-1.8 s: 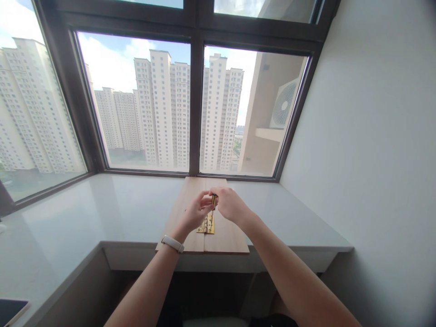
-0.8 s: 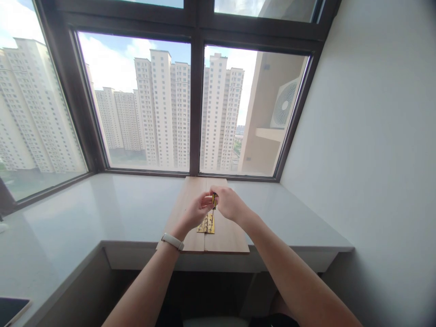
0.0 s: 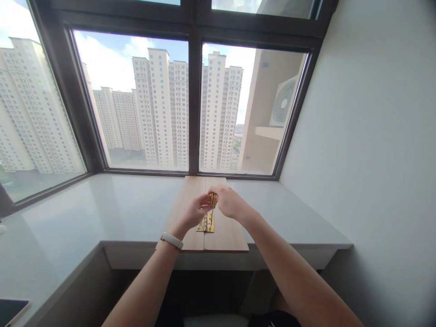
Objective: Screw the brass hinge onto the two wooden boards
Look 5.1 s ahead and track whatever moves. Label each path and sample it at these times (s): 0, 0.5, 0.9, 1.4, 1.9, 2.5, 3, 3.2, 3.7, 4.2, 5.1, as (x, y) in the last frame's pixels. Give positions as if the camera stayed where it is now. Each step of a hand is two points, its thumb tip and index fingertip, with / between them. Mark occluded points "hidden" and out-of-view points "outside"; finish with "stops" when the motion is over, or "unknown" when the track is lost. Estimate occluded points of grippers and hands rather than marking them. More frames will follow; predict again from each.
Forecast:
yellow and black screwdriver: (213, 201) (213, 201) (214, 199) (214, 201) (214, 201) (215, 203) (223, 197) (237, 206) (231, 221) (215, 213) (200, 203)
small metal screw: hidden hidden hidden hidden hidden (212, 225) (211, 209) (193, 203) (186, 207) (188, 209) hidden
left hand: (216, 205)/(216, 201) (218, 208)/(218, 200) (218, 207)/(214, 205) (217, 209)/(218, 206) (220, 210)/(219, 206) (217, 217)/(215, 211) (209, 213)/(211, 215) (193, 201)/(194, 203) (185, 204)/(185, 206) (185, 208)/(186, 209) (201, 210)/(204, 200)
right hand: (214, 198)/(209, 196) (215, 201)/(212, 200) (210, 200)/(213, 195) (217, 203)/(209, 197) (216, 200)/(215, 200) (217, 204)/(215, 201) (231, 197)/(226, 193) (245, 206)/(243, 202) (240, 223)/(239, 219) (220, 213)/(216, 209) (204, 204)/(199, 199)

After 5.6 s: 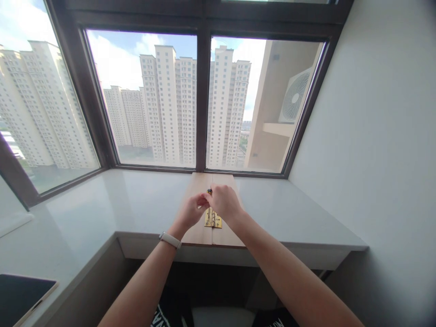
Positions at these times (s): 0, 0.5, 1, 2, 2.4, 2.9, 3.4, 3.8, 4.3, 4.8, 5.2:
right hand: (204, 193)/(212, 195) (213, 197)/(208, 198) (206, 191)/(214, 193) (211, 196)/(209, 192) (207, 193)/(212, 196) (209, 199)/(207, 193) (212, 197)/(209, 196) (212, 199)/(207, 196) (212, 197)/(209, 196) (207, 194)/(212, 191) (215, 198)/(208, 197)

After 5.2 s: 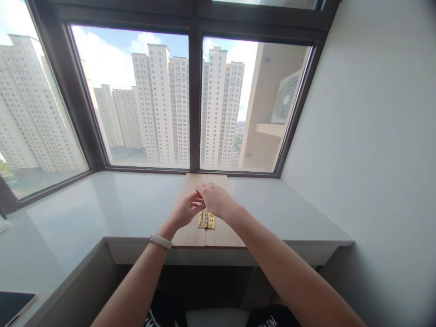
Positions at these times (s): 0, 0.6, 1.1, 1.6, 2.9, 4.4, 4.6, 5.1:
yellow and black screwdriver: (203, 201) (201, 200) (199, 196) (201, 202) (202, 200) (203, 201) (207, 197) (235, 217)
left hand: (206, 204)/(207, 198) (205, 203)/(202, 202) (202, 205)/(201, 203) (204, 205)/(206, 200) (206, 206)/(206, 201) (200, 216)/(201, 219) (200, 216)/(201, 218) (204, 214)/(204, 218)
right hand: (206, 199)/(200, 198) (201, 195)/(203, 195) (198, 199)/(198, 194) (205, 201)/(198, 199) (205, 199)/(201, 195) (206, 201)/(201, 197) (212, 196)/(207, 193) (241, 219)/(240, 215)

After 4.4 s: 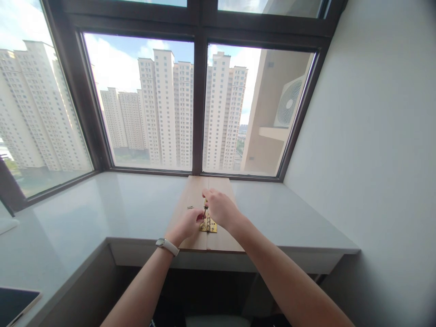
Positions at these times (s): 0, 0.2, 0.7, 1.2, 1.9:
yellow and black screwdriver: (206, 204) (211, 201) (238, 221) (243, 249) (234, 232)
small metal screw: (203, 221) (202, 215) (206, 215) (190, 203) (192, 208)
left hand: (202, 220)/(203, 223) (202, 219)/(203, 221) (207, 218)/(206, 221) (189, 202)/(191, 203) (189, 205)/(191, 204)
right hand: (209, 204)/(204, 200) (216, 200)/(211, 197) (244, 223)/(244, 219) (251, 257)/(251, 251) (241, 236)/(244, 228)

